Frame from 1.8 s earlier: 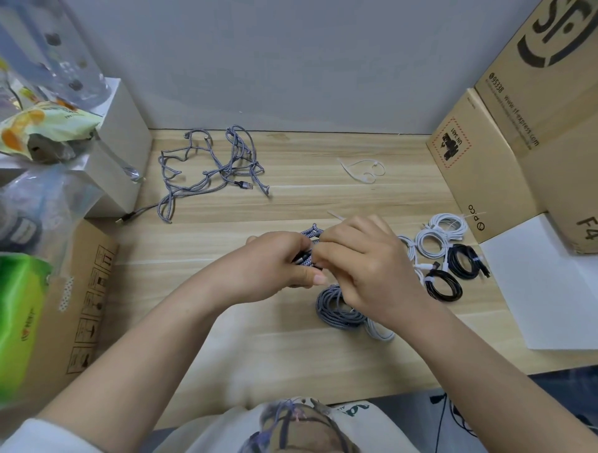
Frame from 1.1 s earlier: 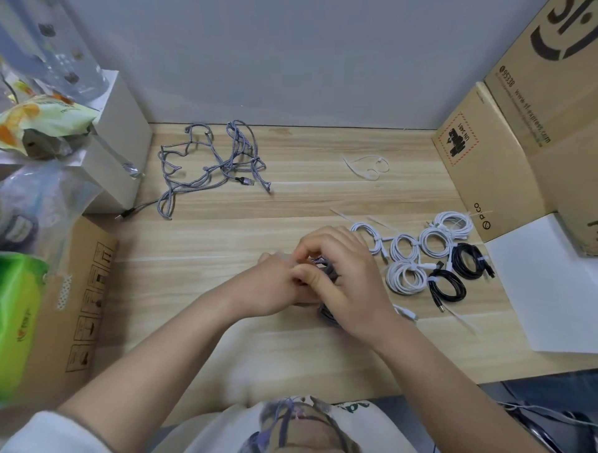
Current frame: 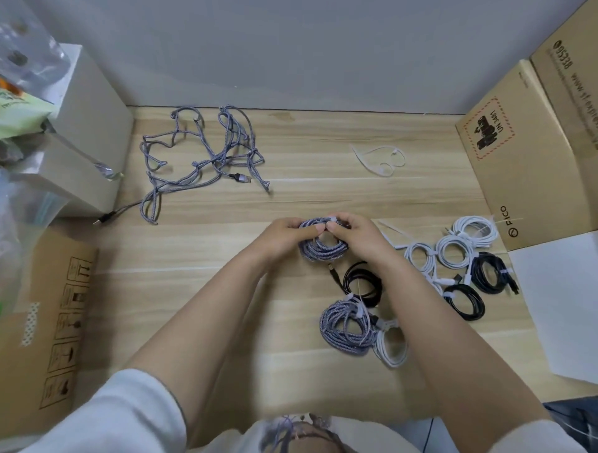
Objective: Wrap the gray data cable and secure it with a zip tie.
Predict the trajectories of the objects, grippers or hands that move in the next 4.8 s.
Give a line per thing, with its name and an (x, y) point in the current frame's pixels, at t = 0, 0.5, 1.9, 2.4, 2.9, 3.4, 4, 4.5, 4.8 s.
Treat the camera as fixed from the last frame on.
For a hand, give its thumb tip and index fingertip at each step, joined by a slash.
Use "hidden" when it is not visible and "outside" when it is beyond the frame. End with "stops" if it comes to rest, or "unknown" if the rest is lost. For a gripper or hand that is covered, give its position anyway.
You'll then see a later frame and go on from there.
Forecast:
coiled gray braided cable with zip tie: (323, 240) (327, 239) (313, 253) stops
long kinked gray braided cable: (201, 161) (201, 161) (215, 194) (227, 206) (219, 205) (209, 214) (207, 233) (199, 233) (204, 206)
left hand: (325, 227)/(323, 237) (324, 231)/(320, 237) (220, 199)/(225, 211) (233, 223)/(245, 209) (239, 247)/(245, 221) (211, 267)/(218, 205) (199, 220)/(213, 224) (181, 226)/(200, 221) (200, 199)/(225, 214)
right hand: (327, 224)/(318, 224) (327, 231)/(328, 230) (227, 223)/(230, 206) (271, 213)/(264, 208) (308, 202)/(299, 202) (346, 225)/(340, 231) (369, 218)/(367, 227) (317, 214)/(314, 226) (290, 234)/(292, 238)

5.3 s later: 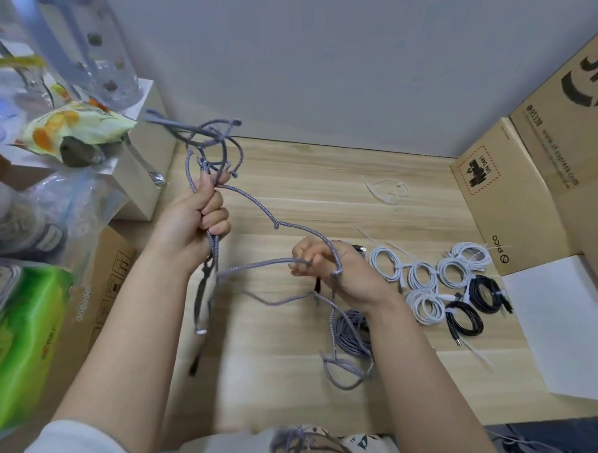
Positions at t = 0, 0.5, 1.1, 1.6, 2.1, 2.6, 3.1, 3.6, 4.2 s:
long kinked gray braided cable: (252, 210) (271, 219) (190, 196) (224, 179) (267, 189) (276, 215) (299, 226) (295, 231) (295, 217)
left hand: (214, 173)/(230, 177) (209, 192)/(224, 198) (167, 174)/(185, 180) (207, 158)/(233, 176) (276, 213)/(288, 218) (244, 199)/(256, 204) (234, 171)/(234, 169) (255, 187)/(258, 197) (303, 271)/(291, 262)

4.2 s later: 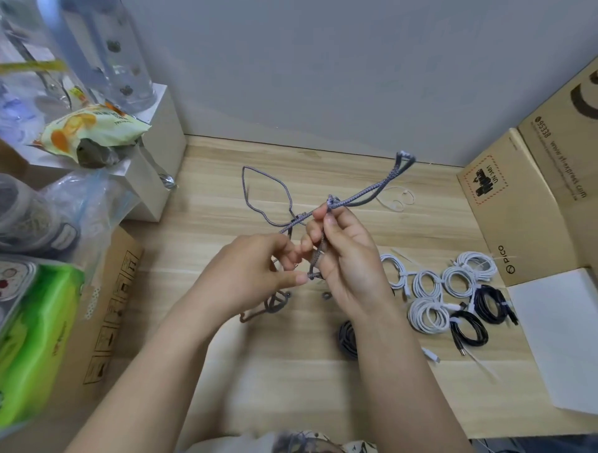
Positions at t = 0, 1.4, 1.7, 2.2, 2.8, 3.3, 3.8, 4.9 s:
long kinked gray braided cable: (304, 222) (277, 248) (277, 246) (268, 258) (276, 235) (275, 240) (299, 228) (285, 234)
left hand: (311, 276)/(299, 267) (248, 253)/(256, 253) (253, 245)/(258, 247) (250, 224)/(274, 214) (267, 220)/(284, 226) (247, 216)/(259, 224) (232, 202)/(247, 207) (273, 201)/(268, 207)
right hand: (320, 213)/(313, 215) (322, 253)/(329, 259) (320, 248)/(319, 246) (291, 272)/(275, 258) (286, 242)/(283, 212) (338, 217)/(327, 200) (416, 205)/(371, 201) (290, 257)/(302, 235)

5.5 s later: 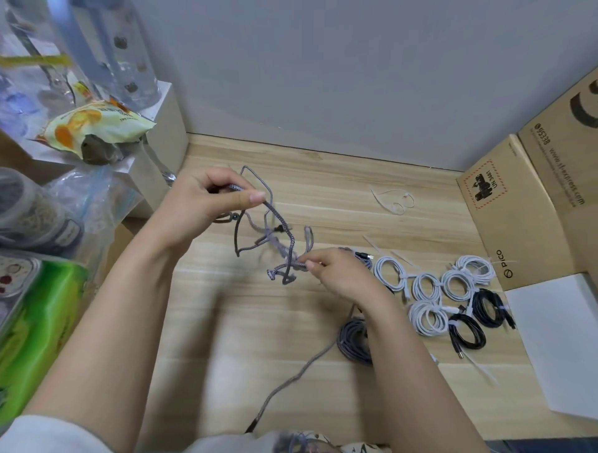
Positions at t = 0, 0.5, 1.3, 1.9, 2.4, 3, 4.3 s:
long kinked gray braided cable: (278, 241) (263, 240) (265, 221) (292, 230) (292, 236) (325, 239) (245, 269)
left hand: (273, 203)/(261, 200) (250, 167)/(247, 162) (234, 201)/(253, 232) (281, 222)/(277, 253) (298, 214)/(317, 188) (354, 270)/(361, 283) (294, 239)/(285, 298)
right hand: (306, 261)/(295, 260) (299, 256)/(295, 269) (296, 213)/(280, 217) (359, 195)/(355, 194) (339, 234)/(332, 218) (312, 186)/(289, 150) (269, 269)/(286, 263)

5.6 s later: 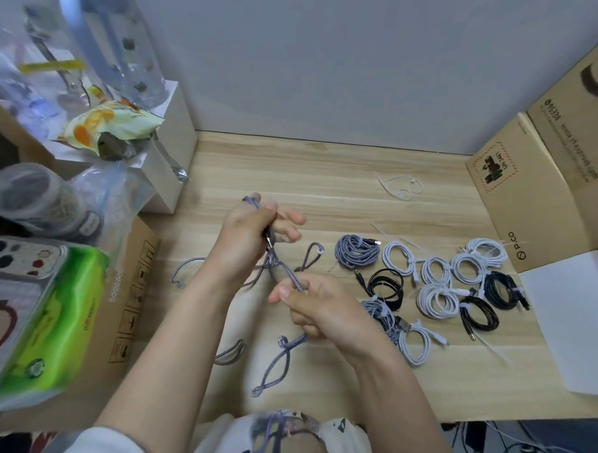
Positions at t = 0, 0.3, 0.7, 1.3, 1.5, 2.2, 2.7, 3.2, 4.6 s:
long kinked gray braided cable: (271, 262) (277, 264) (279, 286) (275, 303) (287, 291) (282, 295) (278, 290) (291, 268) (299, 235)
left hand: (273, 203)/(301, 219) (296, 229)/(301, 205) (307, 222)/(319, 221) (286, 207)/(280, 243) (292, 229)/(270, 257) (222, 179)/(240, 172) (232, 187)/(244, 177) (314, 243)/(311, 274) (297, 200)/(274, 228)
right hand: (279, 286)/(274, 299) (291, 293)/(286, 290) (327, 273)/(289, 222) (415, 217)/(336, 255) (357, 218)/(365, 258) (323, 254)/(322, 278) (297, 259)/(306, 289) (364, 205)/(365, 229) (349, 193)/(347, 217)

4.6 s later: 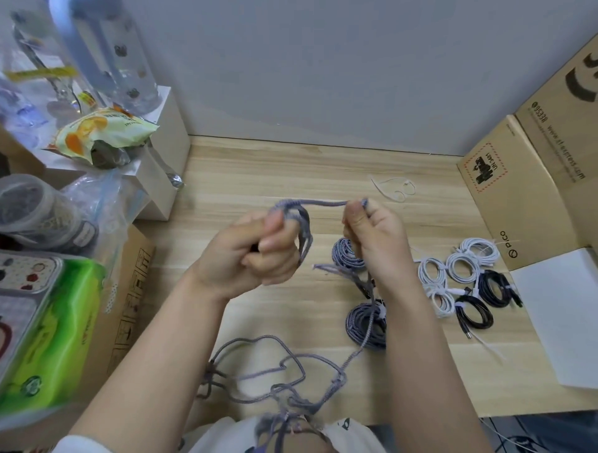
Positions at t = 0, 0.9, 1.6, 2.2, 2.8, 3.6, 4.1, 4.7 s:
long kinked gray braided cable: (301, 243) (286, 213) (299, 227) (292, 223) (284, 215) (290, 227) (296, 259) (292, 223)
left hand: (300, 209)/(277, 237) (300, 204)/(308, 205) (299, 252)/(324, 229) (304, 249)/(326, 206) (306, 246)/(322, 195) (307, 250)/(323, 227) (328, 284)/(287, 284) (316, 225)/(307, 259)
right hand: (349, 199)/(347, 223) (305, 250)/(320, 271) (343, 234)/(342, 250) (341, 235)/(340, 233) (336, 224)/(339, 235) (298, 257)/(309, 280) (321, 252)/(323, 250) (336, 231)/(324, 213)

